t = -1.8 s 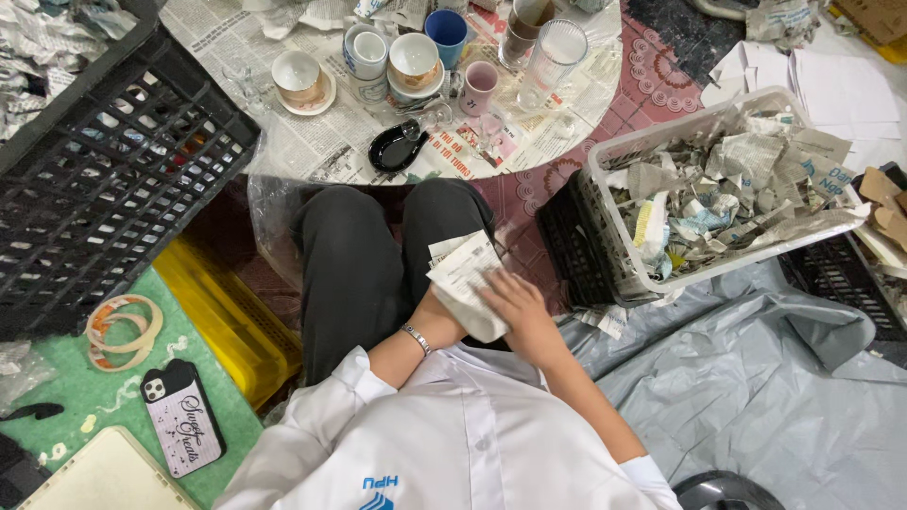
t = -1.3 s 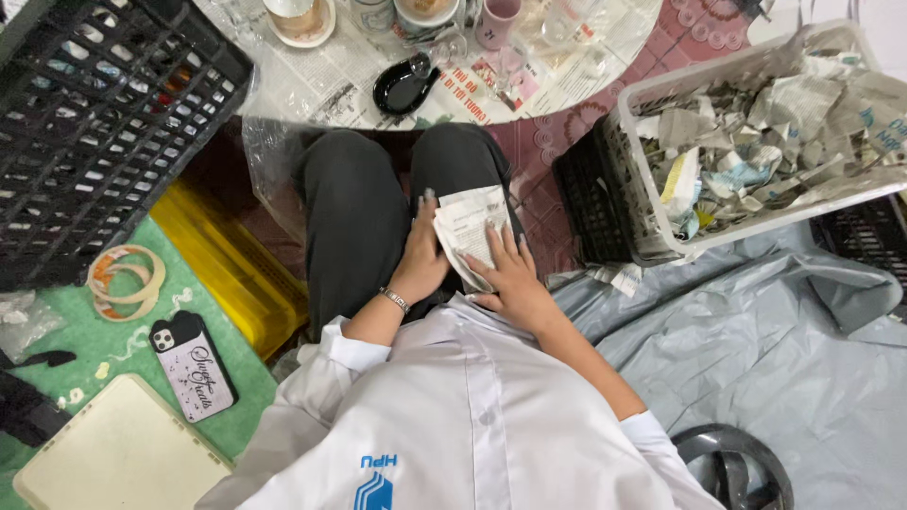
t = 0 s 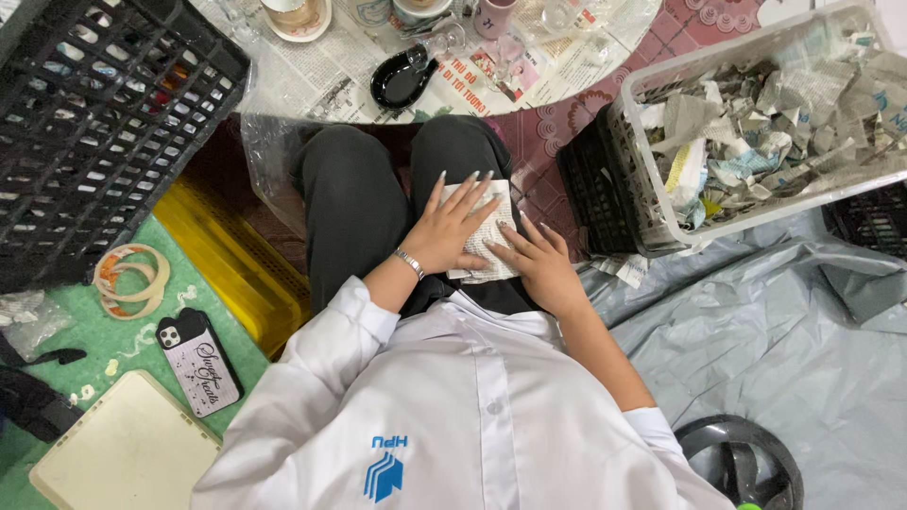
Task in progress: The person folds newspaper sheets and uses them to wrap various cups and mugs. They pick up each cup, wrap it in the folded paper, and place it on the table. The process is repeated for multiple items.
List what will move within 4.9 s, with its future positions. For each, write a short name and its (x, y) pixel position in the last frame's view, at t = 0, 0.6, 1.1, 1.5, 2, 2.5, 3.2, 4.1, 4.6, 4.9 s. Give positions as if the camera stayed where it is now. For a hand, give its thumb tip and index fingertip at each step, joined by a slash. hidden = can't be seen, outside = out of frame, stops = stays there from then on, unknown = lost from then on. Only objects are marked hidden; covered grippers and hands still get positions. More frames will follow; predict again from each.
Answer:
newspaper sheet: (479, 231) (476, 228) (483, 234) (478, 231) (488, 232) (484, 233) (486, 246) (497, 180) (454, 102) (436, 86)
left hand: (485, 268)/(496, 200) (463, 257)/(482, 234) (466, 230)/(446, 249) (459, 216)/(436, 195) (483, 224)/(489, 191) (485, 233)/(476, 204) (474, 253)/(482, 255) (494, 163)/(475, 160) (435, 81)/(439, 79) (408, 68)/(411, 57)
right hand: (524, 268)/(490, 245) (515, 268)/(496, 246) (510, 229)/(510, 237) (503, 214)/(523, 218) (496, 232)/(508, 211) (480, 261)/(495, 220) (474, 282)/(495, 216) (509, 195)/(509, 193) (470, 101)/(481, 109) (455, 82)/(461, 71)

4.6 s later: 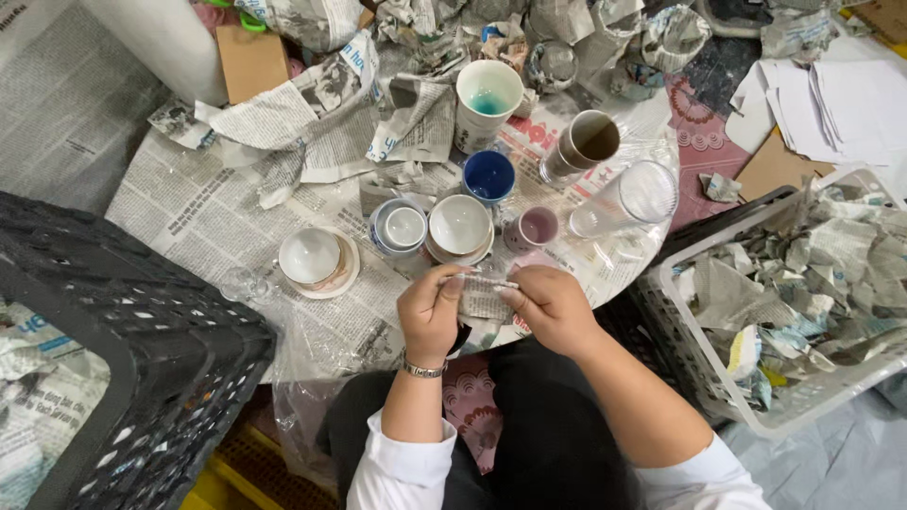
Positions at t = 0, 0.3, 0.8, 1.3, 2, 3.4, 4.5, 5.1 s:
newspaper sheet: (482, 296) (463, 288) (430, 83) (592, 35) hidden hidden hidden hidden
crumpled newspaper sheet with bold headline: hidden hidden hidden hidden hidden (430, 252) (495, 268) (502, 232)
small clear glass: hidden hidden hidden hidden hidden hidden (542, 256) (550, 207)
left hand: (459, 279)/(461, 271) (432, 273)/(432, 260) (431, 257)/(430, 232) (435, 266)/(443, 247) (437, 273)/(444, 258) (430, 283)/(439, 274) (462, 286)/(456, 267) (447, 276)/(439, 268)
right hand: (500, 295)/(511, 299) (483, 283)/(487, 269) (437, 133)/(439, 108) (574, 39)/(610, 52) (531, 122)/(531, 105) (476, 259)/(484, 230) (481, 282)/(499, 237) (514, 264)/(535, 226)

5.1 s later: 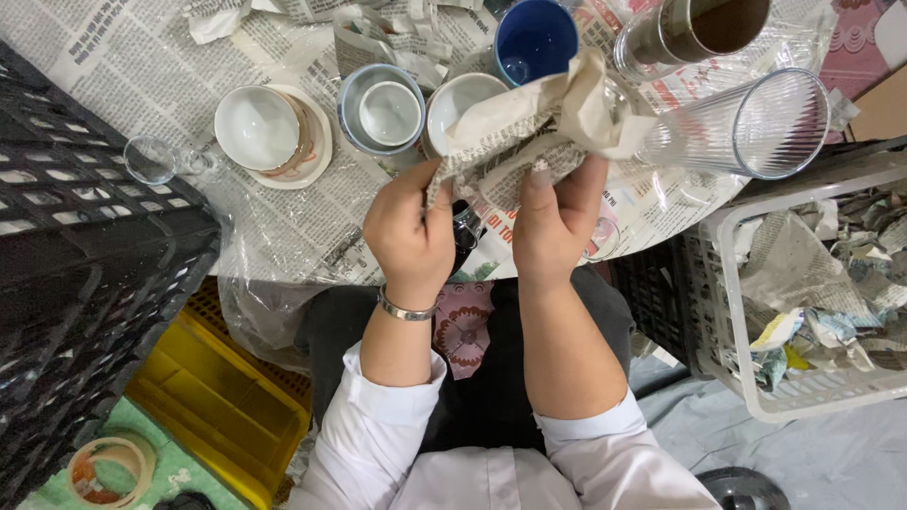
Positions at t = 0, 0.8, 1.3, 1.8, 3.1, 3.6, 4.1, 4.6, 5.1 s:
crumpled newspaper sheet with bold headline: (531, 130) (534, 131) (489, 212) (422, 283) (396, 217) (414, 343) (334, 342) (310, 306) (449, 310)
small clear glass: (607, 105) hidden hidden (500, 170) (602, 155) (554, 26) (546, 18) (537, 9) outside
left hand: (448, 178)/(440, 167) (489, 217)/(457, 225) (420, 271)/(451, 246) (370, 379)/(403, 349) (329, 245)/(358, 251) (335, 260)/(362, 268) (337, 247)/(361, 259) (347, 218)/(370, 231) (485, 232)/(493, 237)
right hand: (537, 177)/(577, 128) (567, 147)/(560, 109) (556, 165)/(512, 119) (535, 191)/(482, 144) (608, 159)/(628, 94) (592, 33)/(572, 3) (573, 50)/(574, 42) (564, 53)/(547, 30) (508, 381)/(502, 369)

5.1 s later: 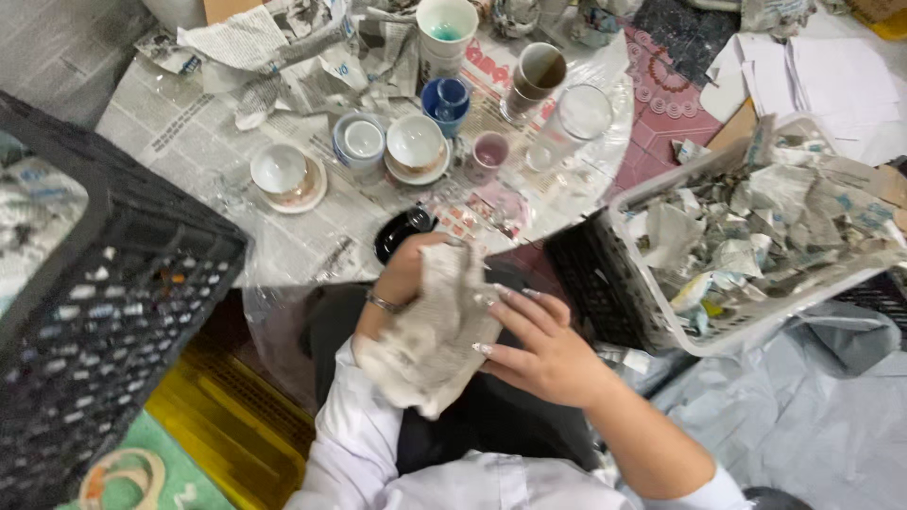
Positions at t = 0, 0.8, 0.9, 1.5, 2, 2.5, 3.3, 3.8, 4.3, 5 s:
crumpled newspaper sheet with bold headline: (432, 333) (479, 345) (469, 349) (463, 336) (473, 356) (483, 355) (486, 353) (486, 348) (487, 349) (490, 330)
left hand: (452, 261)/(459, 265) (438, 302)/(435, 303) (431, 284)/(422, 282) (490, 385)/(497, 357) (491, 397)/(490, 339) (475, 399)/(476, 378) (461, 365)/(437, 342) (512, 381)/(511, 336) (510, 376)/(501, 322) (507, 370)/(490, 318)
right hand: (487, 365)/(476, 343) (513, 395)/(499, 362) (512, 396)/(495, 371) (535, 395)/(501, 384) (530, 392)/(509, 383) (541, 353)/(542, 353) (526, 324)/(527, 334) (528, 322)/(520, 319) (541, 340)/(538, 339) (532, 346)/(529, 328)

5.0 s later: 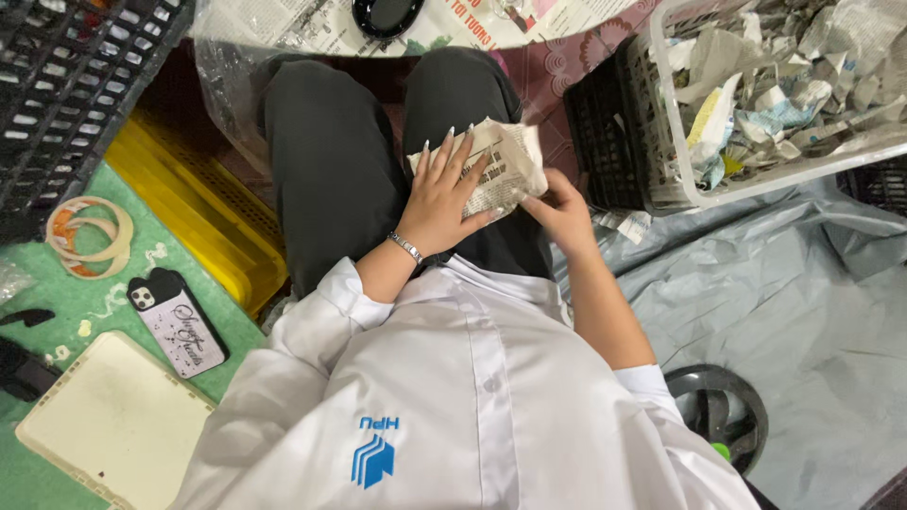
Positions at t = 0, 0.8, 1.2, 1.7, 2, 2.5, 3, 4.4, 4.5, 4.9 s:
crumpled newspaper sheet with bold headline: (485, 170) (493, 174) (494, 165) (454, 194) (450, 196) (459, 193) (463, 194) (460, 176) (463, 175) (460, 149)
left hand: (495, 213)/(486, 154) (492, 214)/(482, 152) (497, 203)/(486, 146) (486, 218)/(476, 156) (465, 227)/(439, 137) (466, 207)/(467, 157) (480, 247)/(471, 163) (453, 168)/(428, 131) (456, 170)/(435, 129) (472, 190)/(474, 148)
right hand: (526, 195)/(527, 176) (548, 178)/(546, 163) (515, 170)/(509, 160) (485, 217)/(465, 193) (478, 234)/(450, 209) (476, 237)/(470, 204) (516, 210)/(481, 199) (486, 167)/(516, 174) (486, 180)/(514, 185) (512, 170)/(504, 151)

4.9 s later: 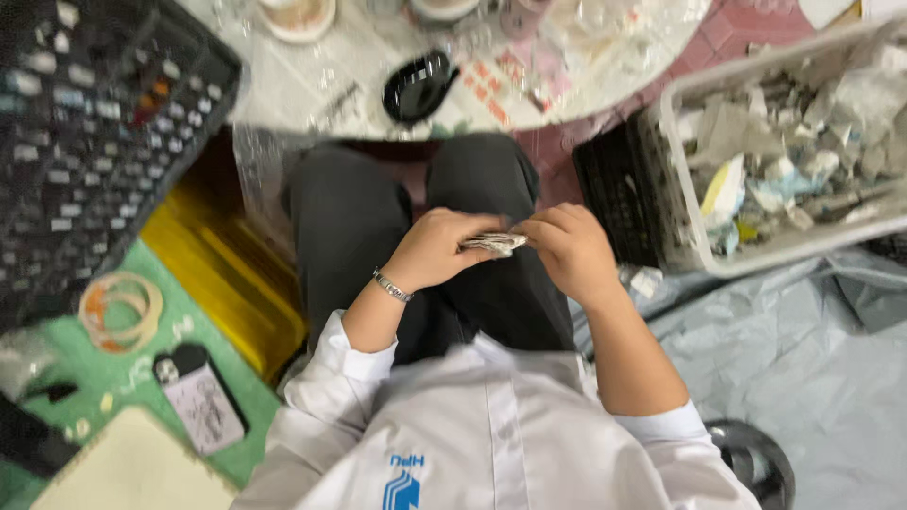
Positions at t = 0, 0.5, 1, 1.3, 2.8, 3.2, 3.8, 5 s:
crumpled newspaper sheet with bold headline: (492, 242) outside outside outside outside outside stops
left hand: (489, 251)/(490, 210) (384, 50)/(387, 45) (433, 57)/(436, 49) (442, 93)/(452, 90) (335, 10)/outside (352, 23)/outside (327, 23)/(333, 3) (315, 20)/outside
right hand: (529, 234)/(522, 217) (475, 234)/(459, 197) (483, 133)/(503, 101) (439, 112)/(437, 31) unknown

